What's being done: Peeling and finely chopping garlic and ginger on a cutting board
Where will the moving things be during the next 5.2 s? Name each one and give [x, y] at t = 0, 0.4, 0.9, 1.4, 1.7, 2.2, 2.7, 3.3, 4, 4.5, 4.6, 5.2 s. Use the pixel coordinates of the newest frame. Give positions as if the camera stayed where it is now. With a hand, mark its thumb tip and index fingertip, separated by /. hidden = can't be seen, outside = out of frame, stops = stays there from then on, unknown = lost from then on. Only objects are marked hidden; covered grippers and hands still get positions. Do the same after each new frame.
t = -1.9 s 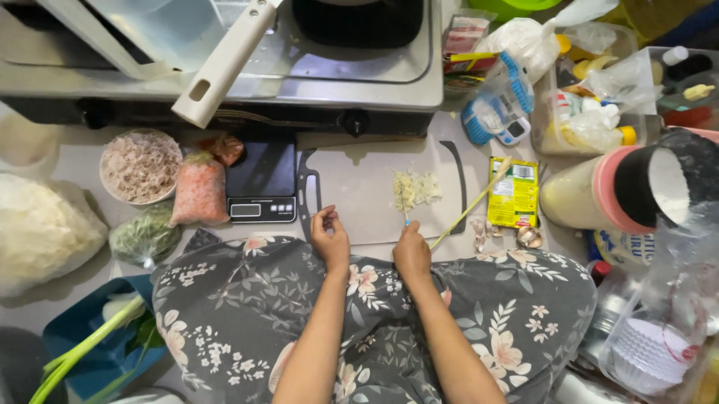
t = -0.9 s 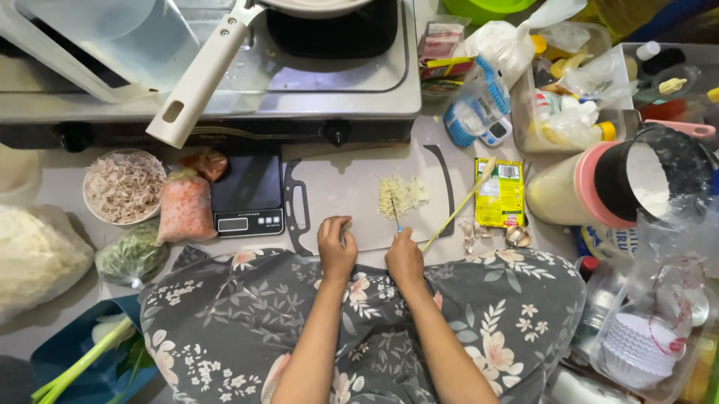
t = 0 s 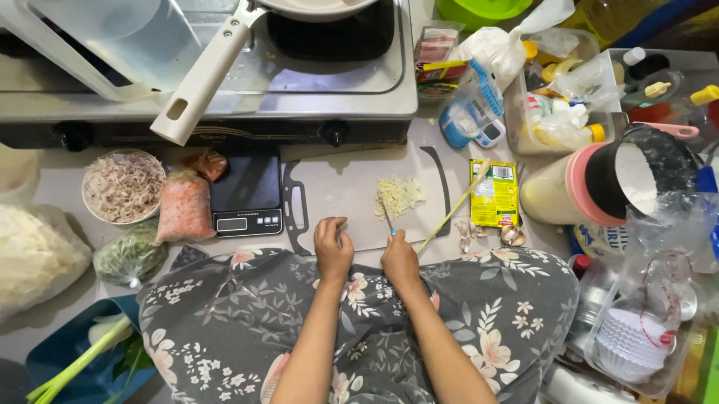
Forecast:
lemongrass stalk: [458, 204] [458, 204] [458, 204] [458, 204] [458, 204] [458, 204] [458, 204] [458, 204] [480, 185] [480, 166] [482, 151] [412, 241]
left hand: [342, 235]/[348, 221] [340, 237]/[345, 223] [339, 238]/[344, 225] [339, 239]/[345, 225] [339, 239]/[344, 224] [340, 239]/[345, 225] [340, 241]/[345, 227] [341, 240]/[347, 226] [455, 221]/[453, 214] [454, 198]/[455, 196] [456, 190]/[457, 186] [359, 255]/[347, 256]
right hand: [392, 239]/[396, 243] [390, 239]/[394, 243] [388, 238]/[392, 243] [389, 237]/[394, 241] [392, 237]/[395, 241] [396, 236]/[399, 239] [399, 237]/[402, 240] [398, 235]/[402, 240] [389, 243]/[403, 224] [416, 227]/[418, 215] [417, 226]/[416, 215] [442, 229]/[436, 221]

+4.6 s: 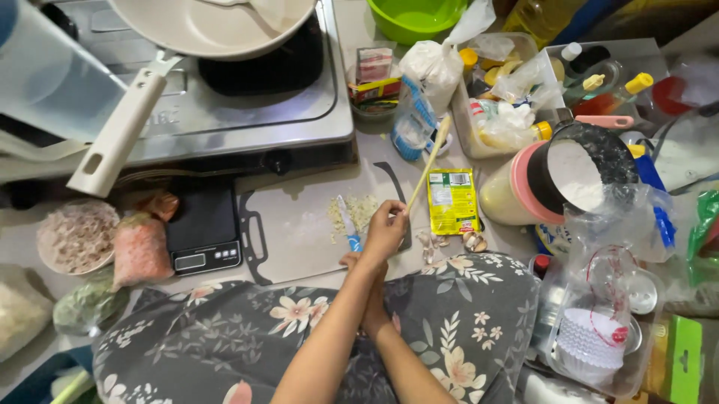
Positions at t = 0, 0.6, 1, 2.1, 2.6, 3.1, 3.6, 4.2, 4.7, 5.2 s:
lemongrass stalk: [426, 174] [359, 269] [345, 273] [298, 285] [296, 293] [296, 300] [324, 300] [321, 293] [301, 279] [302, 295]
left hand: [405, 213]/[406, 209] [305, 289]/[293, 291] [304, 289]/[297, 271] [306, 288]/[306, 276] [303, 287]/[310, 288] [308, 297]/[310, 280] [303, 292]/[298, 271] [291, 286]/[283, 273] [293, 290]/[290, 275] [293, 287]/[299, 298]
right hand: [375, 251]/[375, 239] [393, 254]/[385, 247] [386, 269]/[379, 264] [303, 296]/[304, 289] [311, 301]/[316, 292] [302, 302]/[304, 292] [332, 277]/[334, 271] [341, 276]/[343, 265] [313, 294]/[299, 276] [307, 307]/[311, 292]

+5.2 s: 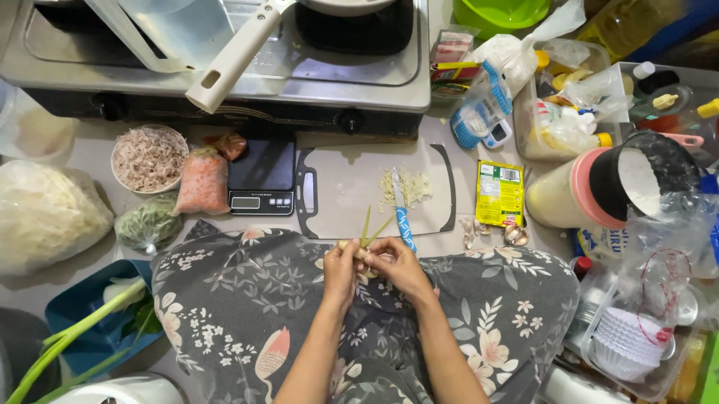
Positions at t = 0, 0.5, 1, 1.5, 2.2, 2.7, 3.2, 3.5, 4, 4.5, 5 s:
lemongrass stalk: [364, 247] [366, 259] [373, 252] [386, 259] [383, 252] [380, 243] [390, 254] [377, 248] [364, 254] [369, 260] [371, 263]
left hand: [356, 238]/[361, 249] [373, 252]/[370, 251] [379, 257]/[368, 235] [378, 260]/[377, 255] [378, 252]/[381, 252] [377, 252]/[375, 250] [390, 263]/[388, 251] [373, 256]/[370, 251] [365, 260]/[365, 253] [372, 259]/[367, 249] [376, 260]/[369, 248]
right hand: [367, 259]/[371, 247] [378, 261]/[377, 248] [389, 243]/[383, 245] [395, 264]/[388, 250] [381, 270]/[382, 252] [385, 246]/[387, 242] [388, 247]/[397, 242] [383, 252]/[383, 248] [375, 261]/[369, 250] [375, 264]/[375, 247] [376, 260]/[375, 249]

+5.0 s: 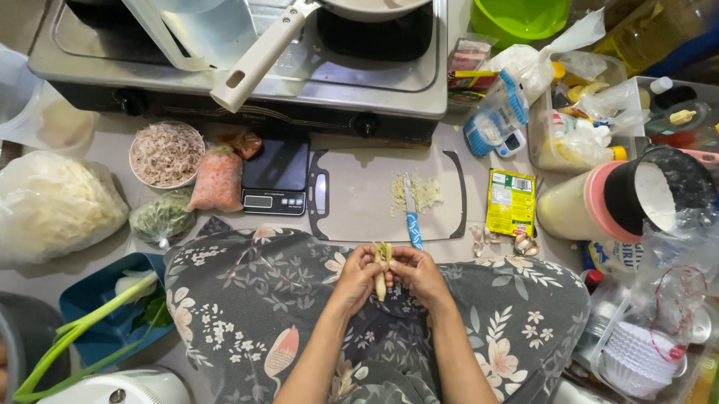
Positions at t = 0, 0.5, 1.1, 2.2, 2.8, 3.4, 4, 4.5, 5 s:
blue-handled knife: [411, 212] [411, 212] [411, 212] [411, 212] [409, 206] [418, 212] [426, 208] [429, 218] [439, 220]
lemongrass stalk: [381, 266] [383, 264] [397, 252] [423, 265] [383, 230] [406, 209] [419, 197] [412, 188] [403, 190]
left hand: [386, 263]/[379, 251] [385, 263]/[388, 238] [392, 262]/[384, 257] [404, 282]/[411, 269] [380, 249]/[374, 225] [402, 220]/[399, 213] [419, 208]/[411, 200] [415, 193]/[402, 190] [407, 198]/[392, 187]
right hand: [386, 263]/[385, 252] [387, 256]/[385, 250] [408, 246]/[406, 241] [444, 232]/[447, 222] [403, 231]/[415, 219] [421, 224]/[413, 224] [430, 225]/[421, 223] [435, 234]/[426, 231] [446, 237]/[437, 237]

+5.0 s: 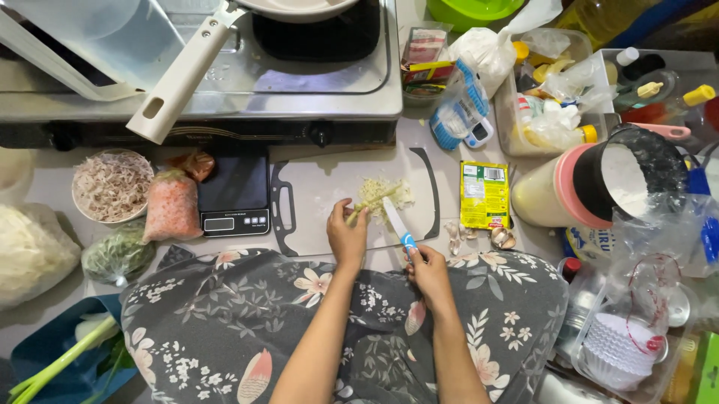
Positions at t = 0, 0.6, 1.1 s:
left hand: [369, 213]/[352, 203] [375, 221]/[366, 213] [359, 210]/[352, 205]

